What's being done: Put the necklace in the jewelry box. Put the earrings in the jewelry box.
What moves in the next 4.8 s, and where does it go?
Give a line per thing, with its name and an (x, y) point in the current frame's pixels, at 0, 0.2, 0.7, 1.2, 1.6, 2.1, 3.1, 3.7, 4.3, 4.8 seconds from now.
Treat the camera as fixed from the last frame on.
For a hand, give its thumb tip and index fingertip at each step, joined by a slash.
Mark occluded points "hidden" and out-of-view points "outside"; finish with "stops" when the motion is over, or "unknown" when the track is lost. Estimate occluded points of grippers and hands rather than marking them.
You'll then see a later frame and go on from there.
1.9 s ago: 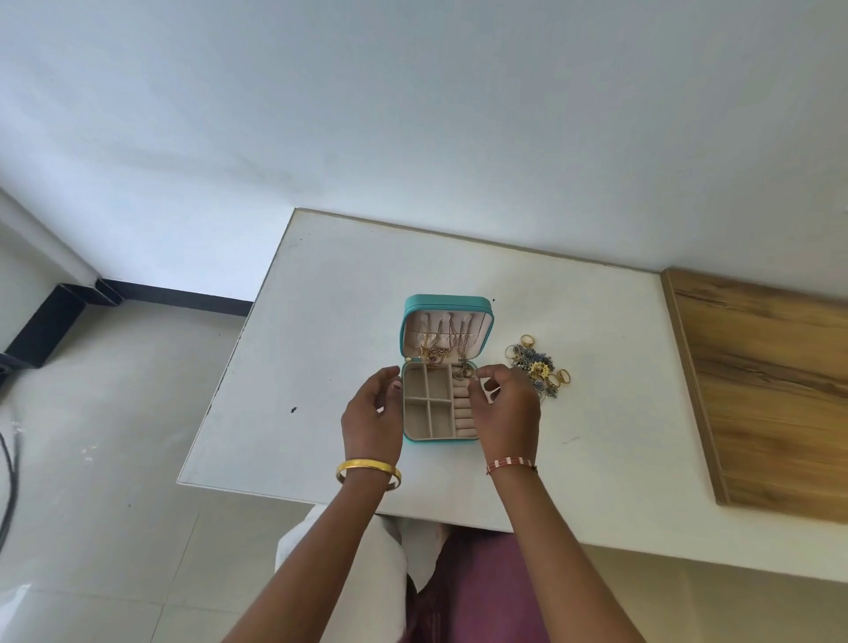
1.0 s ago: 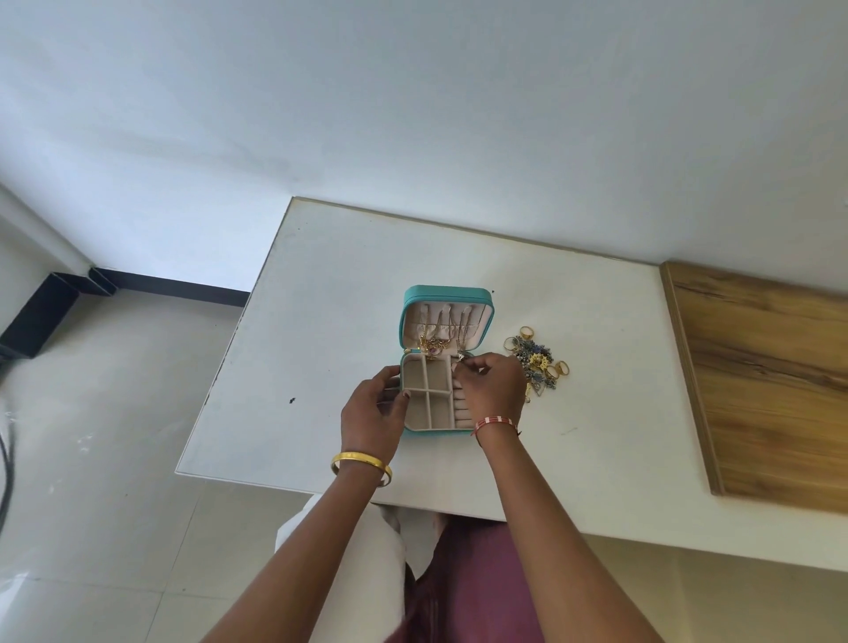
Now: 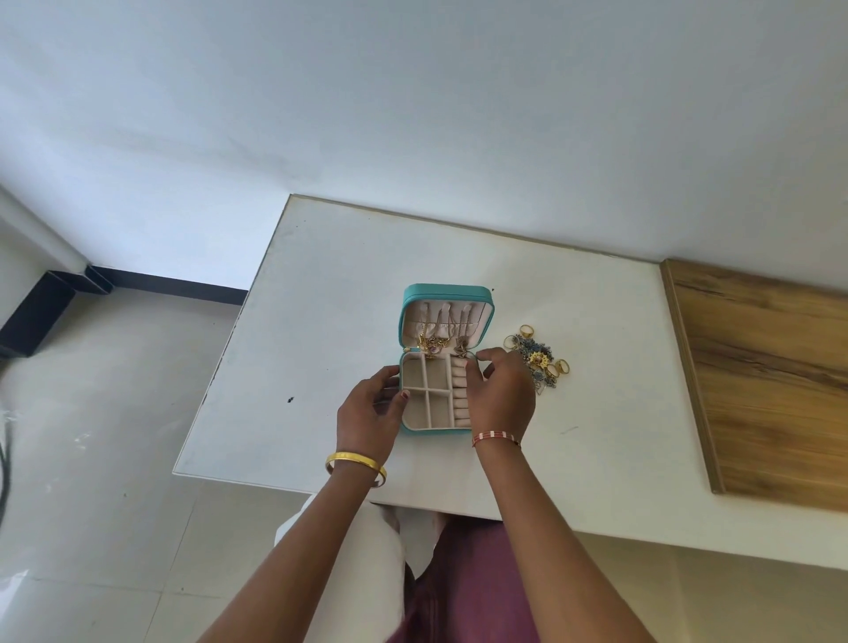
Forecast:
gold ring: (562, 366) (562, 366) (562, 366) (562, 366) (563, 367) (550, 389) (519, 440) (485, 441) (466, 443) (470, 424)
gold ring: (553, 370) (553, 370) (553, 370) (553, 370) hidden hidden (511, 444) (484, 450) (452, 458) (458, 451)
left hand: (402, 390)/(395, 364) (403, 390)/(398, 366) (391, 376)/(398, 359) (489, 399)/(500, 388) (515, 394)/(526, 383) (515, 403)/(528, 392) (504, 437)/(511, 423) (474, 434)/(479, 441) (457, 439)/(462, 437) (459, 441)/(468, 430)
right hand: (472, 357)/(477, 354) (473, 365)/(473, 357) (500, 383)/(498, 372) (525, 400)/(531, 380) (562, 382)/(559, 365) (547, 383)/(549, 385) (522, 439)/(526, 431) (493, 444)/(484, 431) (474, 451)/(472, 440) (480, 426)/(476, 416)

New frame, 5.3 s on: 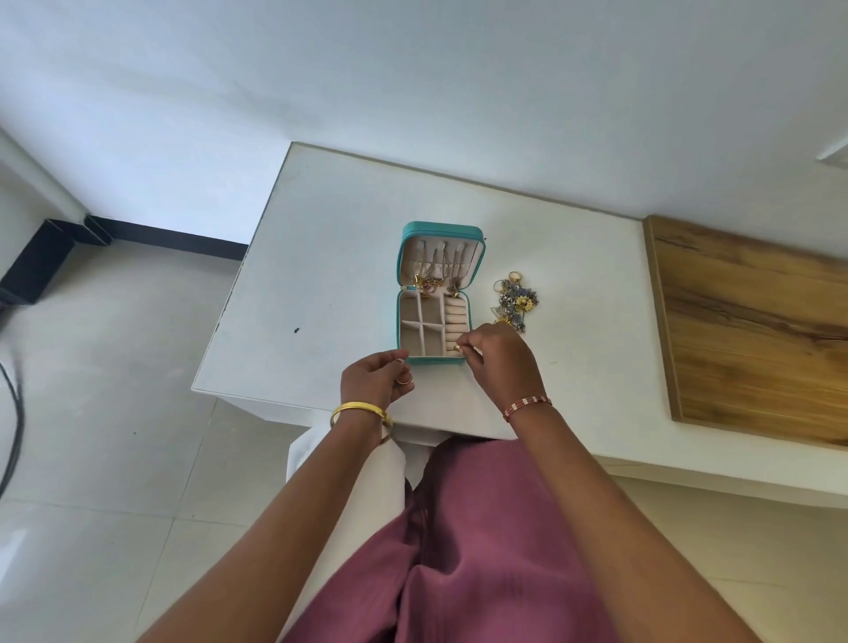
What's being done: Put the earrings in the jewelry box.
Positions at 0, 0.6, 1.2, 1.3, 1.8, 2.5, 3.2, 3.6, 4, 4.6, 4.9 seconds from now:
gold ring: hidden hidden hidden hidden (452, 369) (455, 370) (469, 330) (457, 336) stops
left hand: (398, 366)/(405, 354) (404, 360)/(408, 347) (439, 360)/(439, 344) (439, 360)/(441, 344) (446, 380)/(451, 360) (450, 378)/(456, 377) (409, 350)/(413, 342) (410, 366)/(408, 339) stops
right hand: (465, 343)/(460, 342) (470, 364)/(454, 356) (442, 372)/(434, 354) (444, 375)/(435, 352) (459, 370)/(454, 355) (461, 373)/(455, 361) (477, 333)/(471, 325) (479, 337)/(467, 338) (481, 337)/(461, 332) (489, 341)/(478, 333) (474, 358)/(462, 347)

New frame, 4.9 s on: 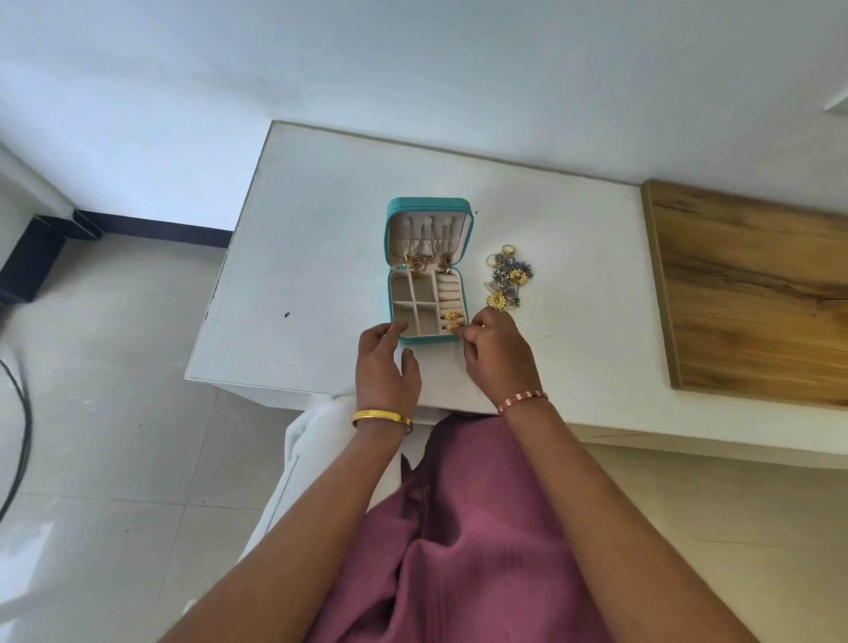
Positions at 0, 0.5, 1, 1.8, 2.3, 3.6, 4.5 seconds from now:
gold ring: (507, 249) (507, 249) (507, 249) (507, 249) (511, 250) (459, 300) (452, 305)
thin gold ring: (493, 260) (493, 260) (498, 261) (507, 263) (488, 261) (397, 334) (399, 336)
left hand: (405, 351)/(404, 320) (433, 346)/(436, 320) (488, 274)/(494, 246) (486, 277)/(497, 252) (481, 267)/(486, 265) (396, 336)/(402, 329) (402, 333)/(406, 330)
right hand: (468, 335)/(456, 324) (499, 325)/(488, 318) (506, 259)/(499, 251) (509, 264)/(507, 268) (520, 245)/(515, 243) (464, 294)/(458, 300) (451, 303)/(449, 297)

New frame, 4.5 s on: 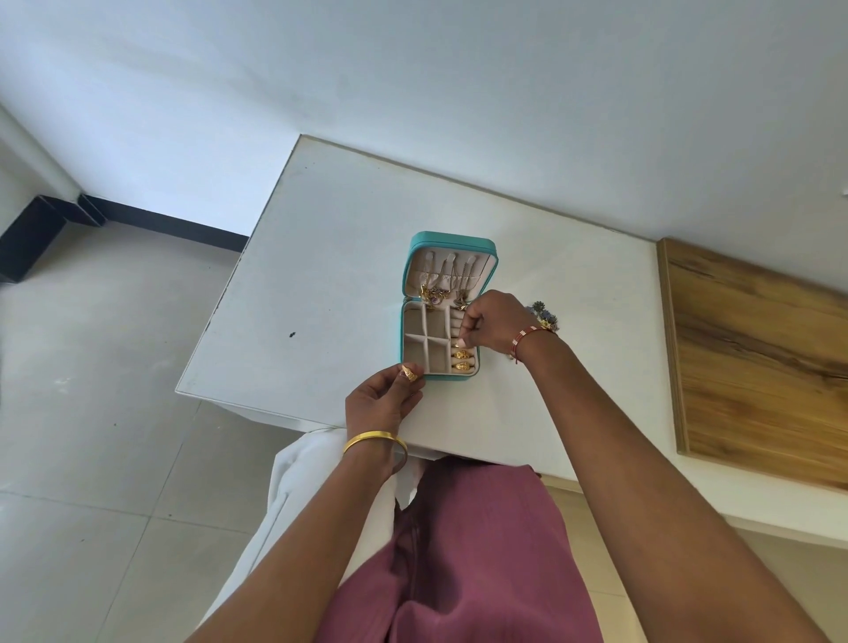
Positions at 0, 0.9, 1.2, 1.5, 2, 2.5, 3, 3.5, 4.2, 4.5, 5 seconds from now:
thin gold ring: (407, 371) (415, 369) (433, 347) (467, 324) (459, 331) stops
gold flower earring: (510, 343) (510, 343) (510, 343) (510, 343) (510, 343) (510, 343) (510, 343) (510, 343) (529, 358) (542, 369) (529, 348)
left hand: (411, 369)/(416, 366) (413, 374)/(414, 364) (418, 371)/(415, 356) (411, 373)/(411, 357) (406, 374)/(407, 355) (406, 375)/(408, 355) (410, 377)/(415, 360) (503, 370)/(522, 363) (496, 369)/(509, 365) (504, 371)/(505, 358) (520, 344)/(528, 338)
right hand: (463, 341)/(461, 335) (415, 376)/(415, 362) (437, 349)/(436, 339) (475, 319)/(469, 314) (477, 332)/(465, 327) (483, 338)/(469, 328) (505, 346)/(489, 335) (548, 359)/(541, 349) (534, 369)/(529, 361) (534, 378)/(539, 375) (549, 353)/(547, 354)

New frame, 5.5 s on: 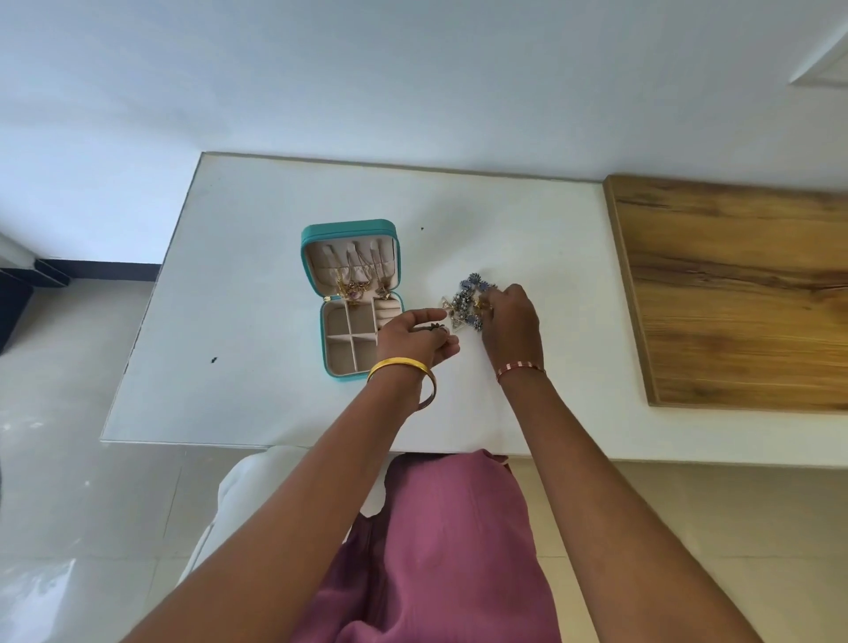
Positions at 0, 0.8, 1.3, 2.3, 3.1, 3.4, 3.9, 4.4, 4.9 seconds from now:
gold flower earring: (436, 327) (457, 354) (439, 382) (314, 378) (329, 372) (361, 351) stops
gold flower earring: (482, 304) (492, 323) (486, 327) (375, 346) (367, 358) (364, 362) (364, 362) hidden hidden
left hand: (440, 337)/(448, 321) (454, 356)/(463, 352) (434, 383)/(441, 368) (326, 386)/(322, 370) (349, 381)/(339, 358) (341, 369)/(342, 349) (324, 397)/(332, 373) (331, 402)/(338, 377) (355, 378)/(362, 360)
right hand: (499, 307)/(488, 299) (500, 326)/(494, 322) (498, 336)/(496, 328) (372, 334)/(376, 334) (348, 374)/(344, 363) (377, 351)/(377, 338) (380, 347)/(364, 341) (382, 353)/(365, 342) (440, 340)/(422, 331)

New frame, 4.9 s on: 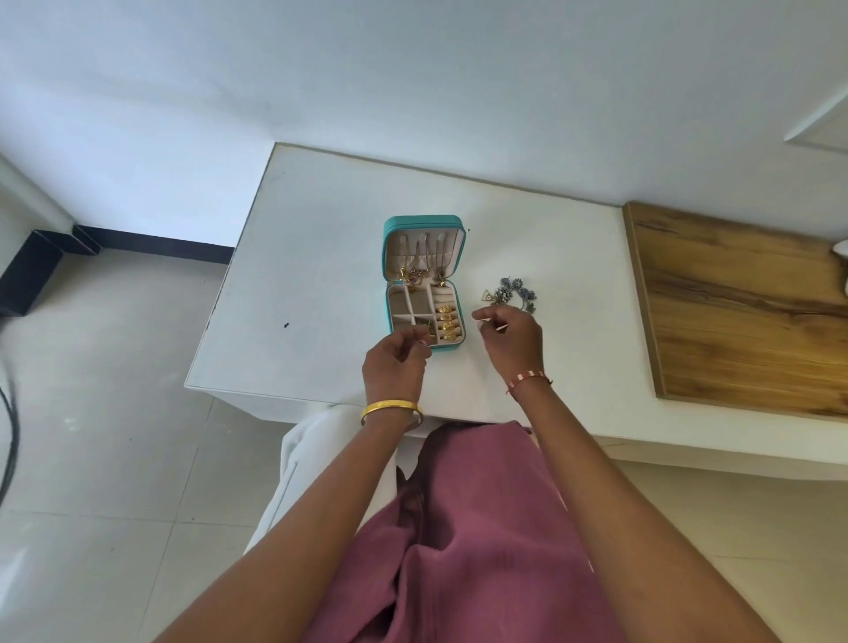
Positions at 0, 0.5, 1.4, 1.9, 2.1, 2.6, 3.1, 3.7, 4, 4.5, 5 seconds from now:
small silver drop earring: (488, 296) (488, 296) (488, 296) (457, 305) (444, 309) (410, 320) (407, 330) hidden hidden hidden (402, 334)
small silver drop earring: hidden hidden (474, 317) (459, 318) (453, 322) (388, 334) (383, 340) (400, 337) (404, 335) (411, 325) (405, 328)
left hand: (422, 348)/(434, 331) (470, 327)/(484, 315) (463, 321)/(472, 312) (453, 311)/(462, 307) (448, 319)/(453, 312) (384, 334)/(385, 324) (382, 341)/(382, 331) (397, 339)/(396, 323) (399, 338)/(397, 327) (370, 331)/(377, 328) (382, 337)/(381, 326)
right hand: (490, 325)/(474, 316) (499, 329)/(499, 321) (498, 311)/(491, 305) (497, 300)/(495, 301) (487, 311)/(489, 316) (418, 315)/(419, 315) (418, 317)/(411, 313) (408, 340)/(405, 333) (406, 339)/(407, 334) (422, 329)/(419, 325) (463, 324)/(454, 313)

